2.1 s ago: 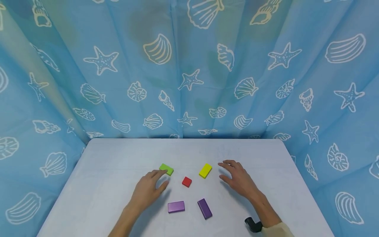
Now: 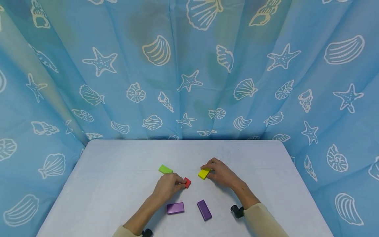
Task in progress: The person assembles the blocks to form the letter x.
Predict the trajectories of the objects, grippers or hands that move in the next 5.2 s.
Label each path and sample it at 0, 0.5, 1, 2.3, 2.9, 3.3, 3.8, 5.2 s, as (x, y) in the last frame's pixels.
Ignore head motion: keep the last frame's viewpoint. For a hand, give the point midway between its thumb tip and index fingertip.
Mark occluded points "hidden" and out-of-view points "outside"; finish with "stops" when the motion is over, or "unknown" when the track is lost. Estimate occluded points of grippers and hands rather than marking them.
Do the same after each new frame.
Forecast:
yellow rectangular block: (204, 172) (204, 173) (202, 173) (194, 175) stops
right hand: (207, 170) (206, 170) (204, 170) (196, 173) stops

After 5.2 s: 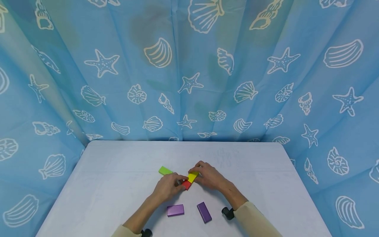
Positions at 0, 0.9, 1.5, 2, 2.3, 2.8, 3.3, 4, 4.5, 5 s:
right hand: (194, 174) (196, 171) (203, 179) (205, 196) (206, 202) (205, 205) stops

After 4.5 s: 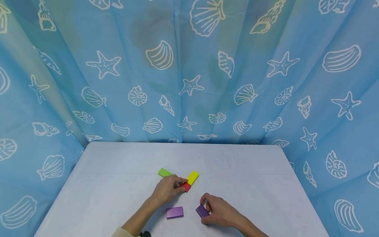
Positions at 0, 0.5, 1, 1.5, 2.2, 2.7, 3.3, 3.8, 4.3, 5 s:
purple rectangular block: (203, 213) (204, 212) (204, 212) (204, 210) (203, 208) (202, 207) (201, 204) (201, 202) (202, 199) (202, 197)
right hand: (203, 209) (203, 209) (204, 208) (205, 207) (204, 205) (202, 204) (202, 201) (202, 199) (202, 196) (203, 194)

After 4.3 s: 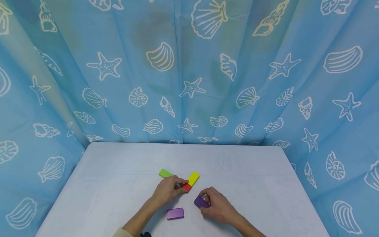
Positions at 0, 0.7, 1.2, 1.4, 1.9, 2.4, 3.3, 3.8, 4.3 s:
purple rectangular block: (201, 203) (202, 200) (200, 198) (200, 197) (199, 197) (199, 195) (197, 194) stops
right hand: (202, 200) (202, 197) (202, 195) (201, 194) (199, 194) stops

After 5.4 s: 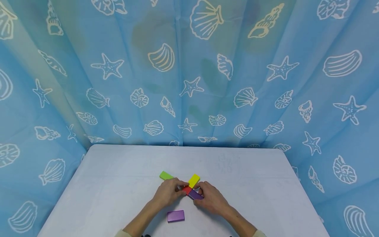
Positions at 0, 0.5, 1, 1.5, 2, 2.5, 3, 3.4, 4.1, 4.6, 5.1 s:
left hand: (190, 186) (191, 188) (190, 183) (190, 183) (189, 182) (189, 183) (190, 184) (189, 188) (185, 208) (185, 211) (189, 216)
right hand: (197, 192) (196, 187) (195, 183) (195, 183) (195, 183) (195, 184) (196, 186) (196, 187) (197, 185) (197, 185) (199, 188)

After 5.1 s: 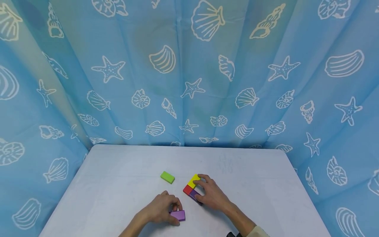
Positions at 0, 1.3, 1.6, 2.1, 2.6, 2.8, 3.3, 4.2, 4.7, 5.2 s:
purple rectangular block: (177, 215) (182, 198) stops
left hand: (184, 213) (188, 195) (187, 193) unknown

